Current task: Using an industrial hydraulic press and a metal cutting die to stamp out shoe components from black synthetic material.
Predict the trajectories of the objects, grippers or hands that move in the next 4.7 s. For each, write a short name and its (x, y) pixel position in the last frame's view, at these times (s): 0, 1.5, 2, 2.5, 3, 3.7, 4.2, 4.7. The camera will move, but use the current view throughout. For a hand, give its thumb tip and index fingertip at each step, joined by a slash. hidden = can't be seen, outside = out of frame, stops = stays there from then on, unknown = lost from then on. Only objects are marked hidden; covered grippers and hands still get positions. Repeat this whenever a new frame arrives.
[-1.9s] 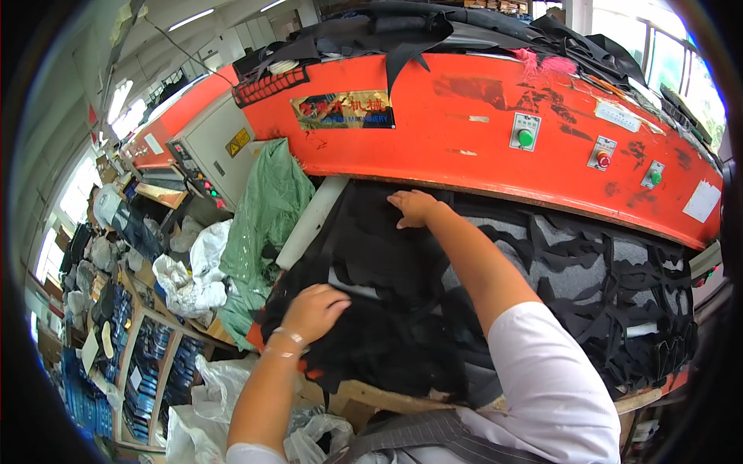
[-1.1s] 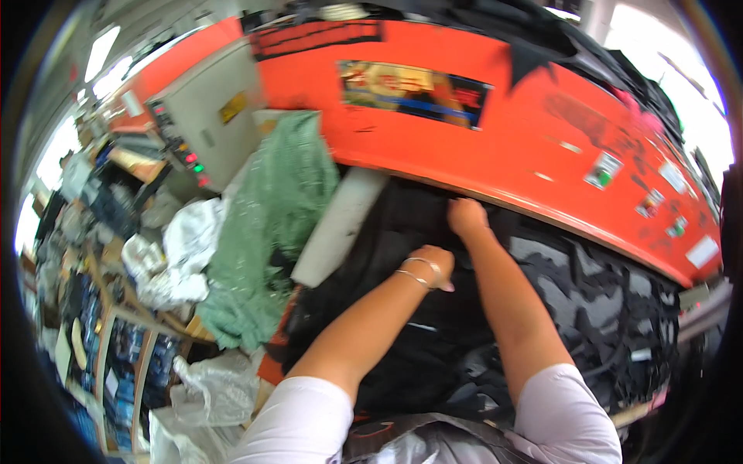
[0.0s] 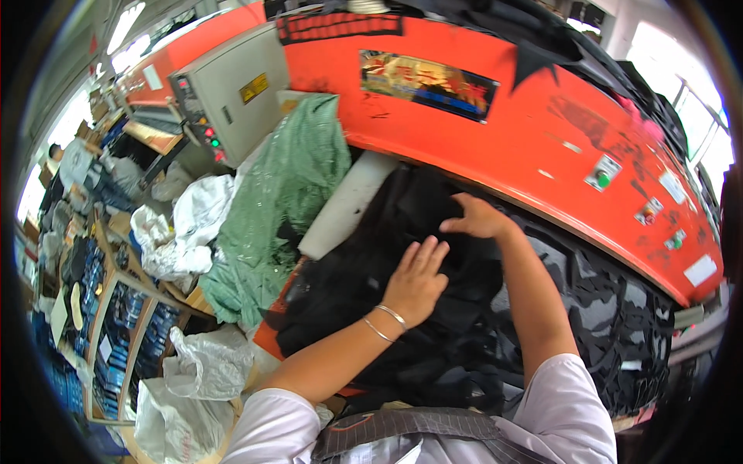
stack of black cut fabric pieces: (439, 218) outside hidden hidden hidden hidden hidden hidden
left hand: (437, 285)/(434, 284) outside unknown
right hand: (443, 225)/(454, 199) (445, 230)/(460, 219) (474, 265)/(480, 239) (631, 327)/(641, 319) (632, 385)/(645, 377) (620, 340)/(624, 328) unknown

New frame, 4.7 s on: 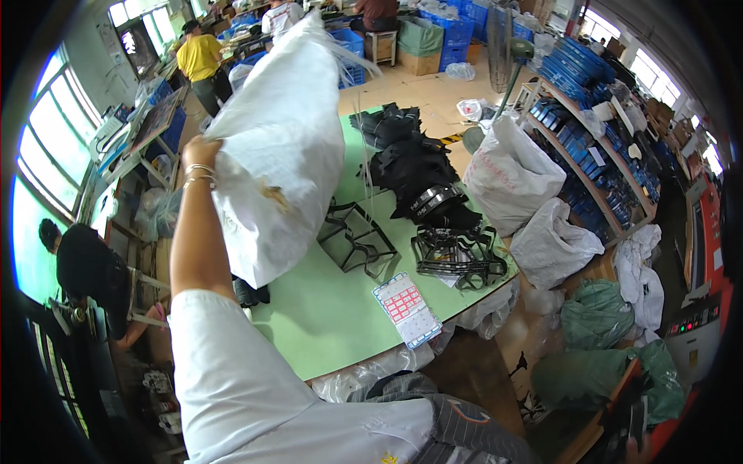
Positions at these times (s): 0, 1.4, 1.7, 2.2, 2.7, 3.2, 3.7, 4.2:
large white woven sack of black pieces: (279, 157) (363, 191) stops
bunch of dark metal cutting dies: (450, 255) (450, 255) (450, 255) (447, 251) (444, 255) (445, 254) (447, 248) (452, 232)
left hand: (230, 144)/(220, 148) (361, 320)/(358, 312) (362, 264)/(354, 253) (438, 273)/(439, 263) (451, 253)/(425, 260) (448, 236)/(421, 252) (433, 263)/(416, 249) (430, 248)/(423, 237)
right hand: (630, 426)/(641, 411) (382, 353)/(373, 338) (473, 388)/(477, 381) (464, 450)/(469, 448) outside outside stops

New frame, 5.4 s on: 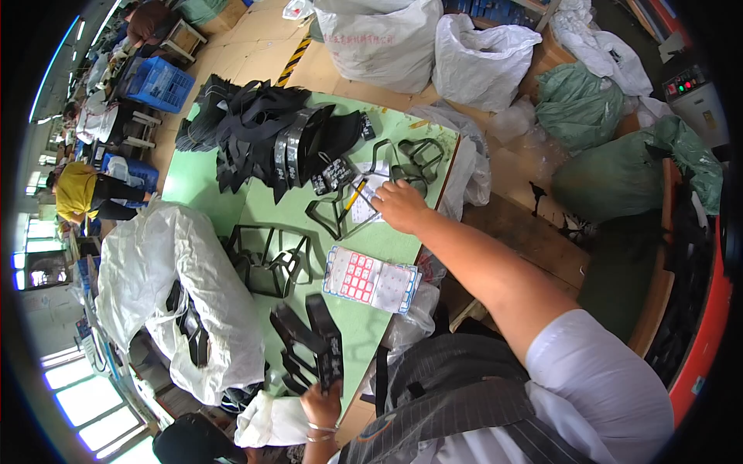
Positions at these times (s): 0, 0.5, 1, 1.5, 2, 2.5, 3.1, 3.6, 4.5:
long metal cutting die: (352, 200) (412, 189) (544, 299) (534, 317) (601, 418) (565, 453) (555, 459) stops
bunch of dark metal cutting dies: (309, 342) (312, 267) (371, 186) (373, 187) hidden hidden hidden hidden hidden
layered black synthetic sheet with cutouts: (685, 302) (685, 302) (685, 302) (685, 302) (685, 302) (685, 302) (628, 433) (601, 386) (604, 388)
left hand: (339, 381)/(328, 391) (342, 308)/(329, 318) (379, 212)/(368, 212) (393, 222)/(371, 193) (574, 349)/(582, 340) (587, 406)/(589, 402) (661, 364)/(666, 367) (681, 324)/(682, 313) (675, 332)/(673, 326)
right hand: (383, 211)/(379, 205) (452, 218)/(449, 216) (546, 335)/(549, 332) (530, 361)/(535, 356) (571, 443)/(577, 442) outside outside outside outside

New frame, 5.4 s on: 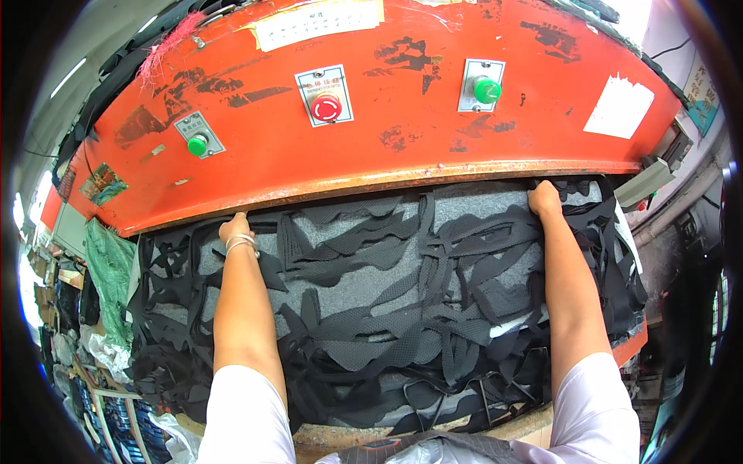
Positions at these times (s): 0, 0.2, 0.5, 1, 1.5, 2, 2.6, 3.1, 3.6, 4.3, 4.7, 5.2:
layered black synthetic sheet with cutouts: (383, 296) (380, 292) (384, 302) (413, 308) (407, 287) (384, 299) (434, 285) (494, 287) (488, 282) (510, 282) (499, 290) (489, 285)
left hand: (246, 208)/(241, 220) (231, 244)/(223, 259) (224, 317)/(220, 326) (202, 305)/(216, 303) (232, 265)/(235, 269) (230, 265)/(238, 273) (193, 279)/(193, 299) (436, 314)/(445, 273) (452, 267)/(466, 238) (493, 239)/(515, 218) (495, 247)/(511, 233) (496, 248)/(501, 242)
right hand: (533, 194)/(541, 193) (545, 216)/(547, 213) (557, 277)/(563, 269) (576, 271)/(557, 270) (559, 235)/(556, 236) (574, 239)/(570, 252) (626, 263)/(623, 253) (596, 236)/(589, 227) (599, 223)/(599, 216) (577, 253)/(570, 220) (526, 235)/(519, 227) (517, 228)/(516, 224)

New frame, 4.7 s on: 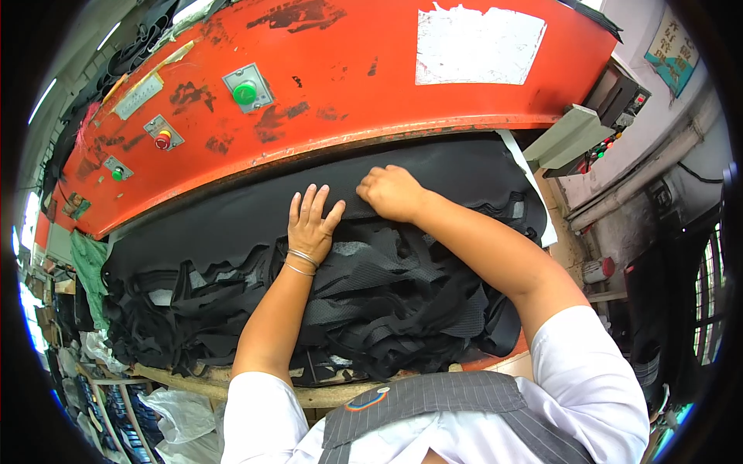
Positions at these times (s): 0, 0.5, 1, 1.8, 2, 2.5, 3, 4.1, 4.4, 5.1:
layered black synthetic sheet with cutouts: (342, 255) (333, 250) (335, 255) (346, 251) (355, 257) (395, 243) (395, 243) (395, 243) (386, 245) (339, 258)
left hand: (331, 214)/(342, 200) (333, 215)/(338, 209) (329, 214)/(338, 193) (327, 215)/(330, 193) (331, 234)/(333, 205) (344, 232)/(346, 201) (331, 237)/(320, 208) (317, 244)/(321, 209) (331, 237)/(331, 205) (354, 234)/(357, 201)
right hand: (368, 201)/(364, 193) (362, 194)/(364, 191) (363, 205)/(356, 190) (365, 212)/(366, 201) (364, 222)/(365, 209) (359, 228)/(361, 202) (621, 111)/(630, 104) (600, 124)/(597, 123) (502, 177)/(502, 166) (526, 199)/(526, 173)

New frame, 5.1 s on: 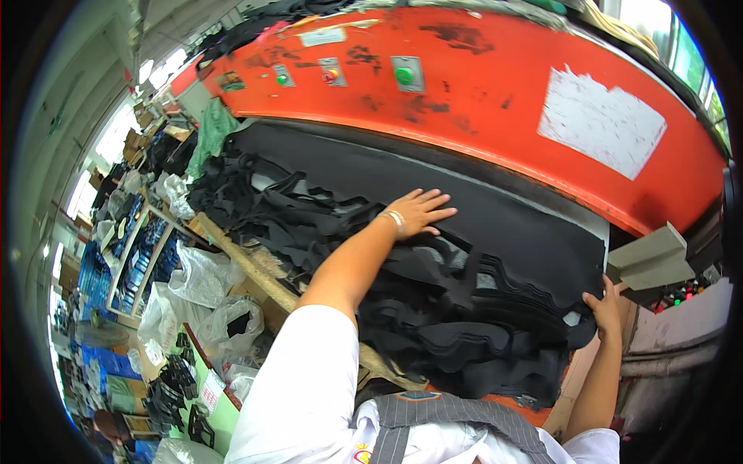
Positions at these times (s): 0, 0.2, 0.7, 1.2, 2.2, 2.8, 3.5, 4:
long metal cutting die: hidden hidden (316, 288) (409, 317) (400, 341) (331, 347) (242, 356) (262, 241)
layered black synthetic sheet with cutouts: (412, 244) (393, 218) (393, 218) (393, 218) (293, 187) (293, 196) (280, 196) (280, 196)
left hand: (436, 233)/(454, 209) (420, 232)/(433, 199) (229, 300)/(229, 294) (217, 224)/(219, 219) (238, 152)/(239, 149) (245, 136)/(244, 142) (243, 136)/(242, 127) (293, 169)/(298, 166)
right hand: (590, 298)/(605, 275) (601, 302)/(615, 284) (313, 311)/(315, 306) (430, 341)/(449, 317) (399, 366)/(403, 357) (298, 374)/(296, 371) (211, 361)/(201, 377) (238, 258)/(234, 263)

